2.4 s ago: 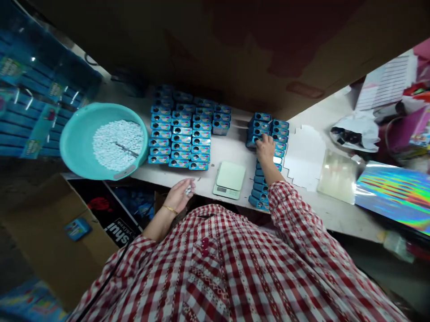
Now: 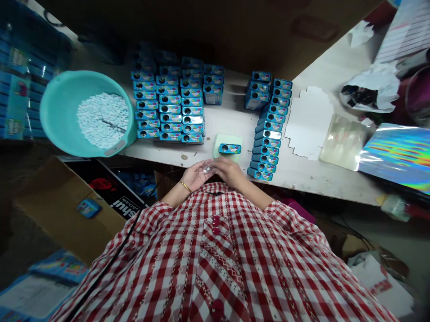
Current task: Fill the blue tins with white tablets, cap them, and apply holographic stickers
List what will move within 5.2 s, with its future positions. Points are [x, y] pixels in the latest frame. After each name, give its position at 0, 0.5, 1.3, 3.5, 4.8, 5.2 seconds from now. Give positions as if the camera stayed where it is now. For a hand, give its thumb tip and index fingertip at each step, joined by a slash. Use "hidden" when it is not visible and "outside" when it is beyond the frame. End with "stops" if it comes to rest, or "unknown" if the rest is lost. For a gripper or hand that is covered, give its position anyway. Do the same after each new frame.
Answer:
blue tin: [230, 148] [230, 148] [213, 102] [213, 99] stops
handful of white tablets: [208, 169] [200, 170] [188, 170] hidden hidden hidden
handful of white tablets: hidden hidden hidden [79, 134] [203, 151] [193, 172]
left hand: [204, 163]/[212, 158] [195, 167]/[207, 167] [188, 165]/[192, 162] [72, 128]/[80, 128] [200, 143]/[203, 141] [197, 162]/[202, 159]
right hand: [213, 168]/[208, 164] [199, 182]/[195, 180] [219, 109]/[216, 99] [226, 169]/[224, 165] [223, 143]/[219, 142] [196, 172]/[194, 171]

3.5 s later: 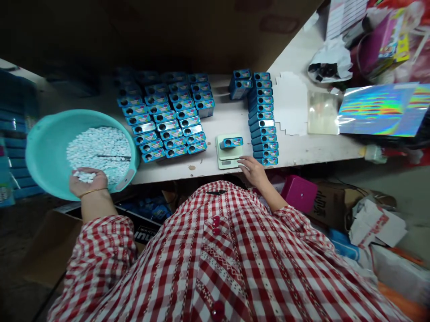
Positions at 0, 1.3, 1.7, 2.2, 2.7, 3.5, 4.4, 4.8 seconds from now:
blue tin: [241, 85] [241, 85] [241, 85] [241, 85] [241, 85] [241, 85] [232, 146] [232, 146]
handful of white tablets: [85, 176] [213, 156] [209, 178] [208, 185] [215, 176] [199, 177] [209, 176] [205, 188]
left hand: [76, 173]/[85, 170] [208, 149]/[211, 147] [210, 167]/[213, 164] [207, 172]/[210, 171] [213, 167]/[215, 165] [197, 169]/[198, 169] [207, 168]/[210, 166] [204, 177]/[207, 175]
right hand: [240, 165]/[236, 163] [229, 143]/[224, 143] [213, 177]/[210, 176] [211, 183]/[209, 183] [219, 172]/[216, 170] [224, 104]/[221, 100] [223, 163]/[220, 161] [211, 184]/[208, 184]

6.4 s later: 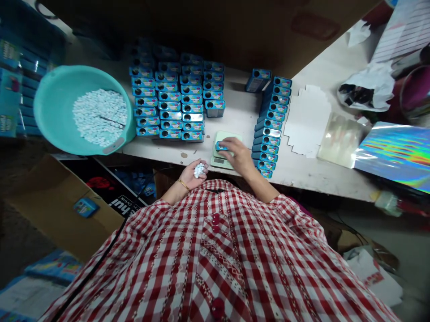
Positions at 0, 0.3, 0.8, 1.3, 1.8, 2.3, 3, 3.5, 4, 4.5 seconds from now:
blue tin: [226, 147] [226, 146] [215, 117] stops
blue tin: [259, 77] [259, 77] [259, 77] [257, 81] [232, 137] [230, 145] stops
handful of white tablets: [200, 169] [187, 171] [177, 170] [177, 172] [186, 162] [182, 170] [190, 175] [193, 177] [205, 157] [202, 165]
left hand: [201, 161]/[203, 162] [189, 162]/[190, 164] [178, 162]/[179, 163] [178, 163]/[178, 164] [188, 155]/[187, 156] [184, 161]/[183, 163] [195, 162]/[197, 162] [197, 166]/[204, 161] [205, 149]/[211, 146] [202, 157]/[207, 154]
right hand: [220, 153]/[217, 145] [232, 154]/[230, 137] [220, 123]/[217, 114] [263, 76]/[262, 64] [237, 142]/[234, 131] [223, 116]/[219, 117] [193, 172]/[190, 171] [195, 172]/[192, 171] [225, 144]/[223, 144] [214, 158]/[210, 156]

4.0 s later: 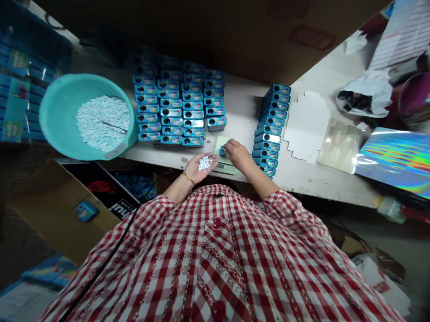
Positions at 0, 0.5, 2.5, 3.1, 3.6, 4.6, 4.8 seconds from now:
handful of white tablets: [205, 163] [202, 170] [196, 181] [204, 169] [196, 180] [204, 172] [206, 171]
left hand: [205, 155]/[211, 152] [202, 162]/[207, 159] [201, 172]/[207, 169] [205, 163]/[212, 159] [199, 171]/[202, 170] [208, 162]/[214, 162] [209, 162]/[214, 162]
right hand: [225, 150]/[223, 150] [214, 164]/[210, 161] [200, 183]/[197, 184] [226, 150]/[223, 150] [199, 182]/[198, 181] [207, 176]/[205, 173] [210, 173]/[207, 172]

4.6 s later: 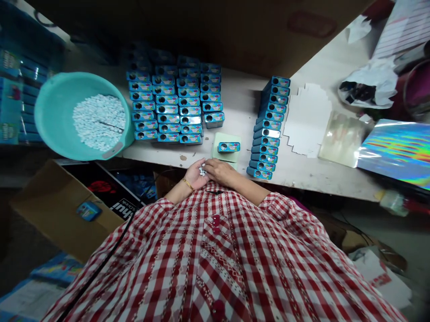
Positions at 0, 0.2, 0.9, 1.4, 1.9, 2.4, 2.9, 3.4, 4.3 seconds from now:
handful of white tablets: [202, 170] [205, 168] [203, 164] [201, 165] [198, 172] [199, 174] [200, 176] [198, 175] [193, 172]
left hand: [206, 159]/[212, 159] [208, 159]/[212, 159] [204, 156]/[212, 153] [202, 158]/[210, 153] [199, 163]/[208, 159] [197, 171]/[202, 170] [202, 167]/[204, 167] [200, 166]/[202, 166] [195, 165]/[197, 165]
right hand: [205, 173]/[203, 170] [208, 171]/[205, 169] [225, 149]/[219, 147] [234, 145]/[228, 144] [206, 173]/[202, 169] [198, 183]/[192, 181] [227, 150]/[221, 144] [238, 140]/[235, 141] [226, 146]/[224, 146]

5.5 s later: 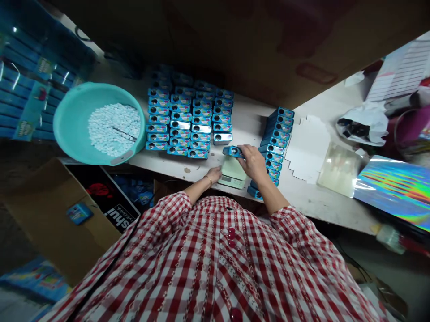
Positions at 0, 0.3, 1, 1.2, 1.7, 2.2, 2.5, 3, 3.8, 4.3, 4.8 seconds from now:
blue tin: [233, 151] [220, 147] stops
blue tin: [255, 192] [258, 194] [263, 196] [262, 196] [244, 177] [242, 169] [242, 169] [242, 169] [238, 169] stops
left hand: [223, 174]/[225, 168] [221, 172]/[221, 168] [225, 179]/[225, 179] [223, 179]/[224, 180] [219, 179]/[224, 176] unknown
right hand: [237, 157]/[235, 147] [221, 152]/[216, 143] [258, 200]/[256, 193] [261, 201]/[257, 197] [246, 182]/[243, 180] [208, 190]/[204, 187] [208, 193]/[204, 189] [235, 173]/[230, 171] [237, 168]/[233, 166] [239, 173]/[238, 167] [235, 179]/[235, 175]

